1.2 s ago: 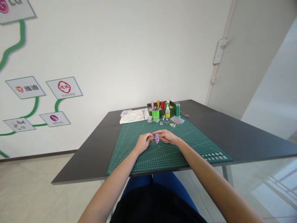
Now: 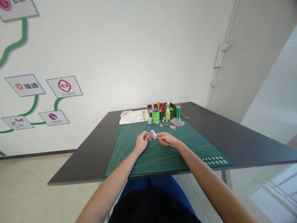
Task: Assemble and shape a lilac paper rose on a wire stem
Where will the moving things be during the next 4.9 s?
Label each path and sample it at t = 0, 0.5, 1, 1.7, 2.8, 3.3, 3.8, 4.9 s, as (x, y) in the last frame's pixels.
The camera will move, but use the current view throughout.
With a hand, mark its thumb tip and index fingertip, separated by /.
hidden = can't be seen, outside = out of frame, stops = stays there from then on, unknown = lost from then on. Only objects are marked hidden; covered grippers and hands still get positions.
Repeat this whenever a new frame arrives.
lilac paper rose on wire stem: (153, 134) (153, 134) (147, 128) (139, 120) (140, 122) (147, 124) (148, 125) (148, 132)
left hand: (150, 135)/(151, 137) (153, 135)/(151, 136) (148, 132)/(147, 134) (140, 123)/(138, 126) (140, 125)/(139, 127) (147, 126)/(146, 128) (148, 126)/(147, 129) (146, 130)/(147, 137)
right hand: (156, 139)/(152, 139) (156, 139)/(150, 140) (159, 135)/(152, 132) (165, 134)/(161, 133) (166, 136)/(162, 137) (171, 131)/(167, 130) (147, 135)/(146, 132) (154, 140)/(148, 141)

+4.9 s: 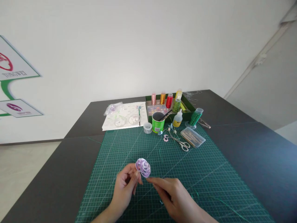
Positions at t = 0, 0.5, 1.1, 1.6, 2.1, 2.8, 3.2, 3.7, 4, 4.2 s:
lilac paper rose on wire stem: (143, 168) (144, 167) (152, 184) (152, 184) (153, 186) (154, 190) (154, 192) (153, 193) (156, 193) (160, 199)
left hand: (141, 171)/(141, 175) (142, 172)/(141, 169) (150, 190)/(148, 185) (150, 188)/(149, 184) unknown
right hand: (153, 188)/(143, 183) (154, 185)/(143, 181) (164, 206)/(156, 195) (162, 204)/(156, 196) (158, 195)/(158, 186) (164, 214)/(158, 197) (165, 216)/(158, 199) outside/(152, 214) outside/(152, 222) outside/(153, 215)

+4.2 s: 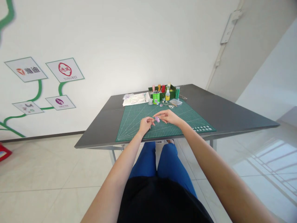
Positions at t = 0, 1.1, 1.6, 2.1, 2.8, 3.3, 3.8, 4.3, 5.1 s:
lilac paper rose on wire stem: (157, 120) (155, 116) (152, 114) (153, 115) (152, 115) (153, 116) (151, 115) (153, 125) (158, 140)
left hand: (155, 120)/(154, 121) (154, 117)/(152, 119) (152, 117)/(151, 118) (153, 117)/(151, 118) (152, 116)/(151, 118) (153, 117)/(151, 119) (151, 116)/(150, 119) (148, 128)/(150, 129) (149, 142)/(153, 143)
right hand: (157, 118)/(153, 118) (155, 120)/(155, 118) (155, 124)/(155, 121) unknown

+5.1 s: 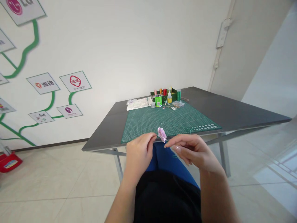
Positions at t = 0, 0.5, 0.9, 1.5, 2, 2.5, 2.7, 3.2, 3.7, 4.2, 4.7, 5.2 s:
lilac paper rose on wire stem: (161, 134) (163, 137) (163, 137) (165, 144) (169, 147) (168, 142) (167, 139) (164, 132) (168, 128) (166, 125) (166, 127) (162, 129)
left hand: (153, 137)/(157, 138) (154, 139)/(158, 140) (155, 139)/(158, 140) (157, 142)/(160, 143) (160, 143)/(164, 146) (159, 140)/(162, 144) (157, 139)/(161, 141) (160, 135)/(160, 135) (168, 131)/(162, 132) (168, 129)/(160, 129) (167, 130)/(160, 131) (157, 133)/(157, 134)
right hand: (172, 146)/(166, 149) (170, 147)/(164, 149) (170, 146)/(163, 148) (170, 144)/(159, 140) (170, 135)/(159, 132) (166, 136)/(156, 134) (166, 138)/(157, 137) (168, 143)/(158, 144) (172, 151)/(160, 140) (170, 151)/(157, 138) (168, 149)/(156, 138) (166, 148)/(160, 148)

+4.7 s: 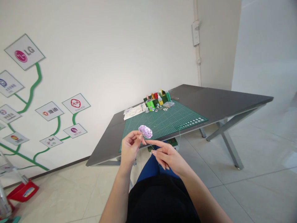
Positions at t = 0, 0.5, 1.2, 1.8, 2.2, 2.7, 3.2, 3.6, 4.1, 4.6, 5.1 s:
lilac paper rose on wire stem: (145, 132) (144, 134) (145, 135) (145, 133) (149, 134) (157, 133) (165, 134) (163, 131) (155, 129) (149, 134) (144, 139)
left hand: (145, 134)/(143, 136) (141, 138)/(142, 139) (141, 139)/(143, 140) (141, 137)/(143, 138) (144, 137)/(147, 138) (151, 136)/(155, 138) (157, 135)/(162, 137) (154, 132)/(158, 135) (149, 132)/(152, 133) (142, 138)/(145, 139) (136, 144)/(139, 145)
right hand: (150, 151)/(144, 143) (150, 150)/(148, 151) (161, 138)/(164, 133) (148, 149)/(144, 149) (153, 153)/(147, 152) (165, 138)/(156, 140) (159, 119)/(152, 119) (158, 121)/(152, 122) (160, 137)/(157, 139) (165, 155)/(160, 158) (154, 171)/(148, 177)

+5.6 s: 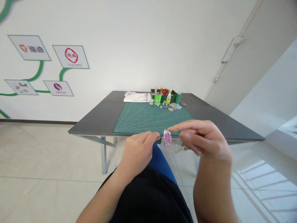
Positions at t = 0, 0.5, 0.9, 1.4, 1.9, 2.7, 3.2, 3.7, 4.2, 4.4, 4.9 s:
lilac paper rose on wire stem: (167, 138) (168, 137) (170, 138) (165, 131) (155, 125) (148, 121) (148, 123) (152, 124) (156, 126) (156, 128) (157, 130)
left hand: (153, 136)/(158, 140) (156, 137)/(159, 139) (157, 137)/(161, 140) (154, 133)/(157, 135) (148, 128)/(151, 126) (147, 124)/(144, 126) (145, 125)/(144, 126) (149, 126)/(148, 127) (147, 129)/(150, 130) (148, 130)/(150, 133) (148, 134)/(150, 137)
right hand: (180, 134)/(168, 131) (170, 118)/(160, 116) (167, 119)/(158, 117) (161, 129)/(154, 129) (156, 140)/(149, 142) (164, 132)/(159, 128) (159, 136)/(157, 126) (146, 140)/(144, 126) (157, 140)/(148, 137) (158, 140)/(149, 138) (157, 154)/(146, 150)

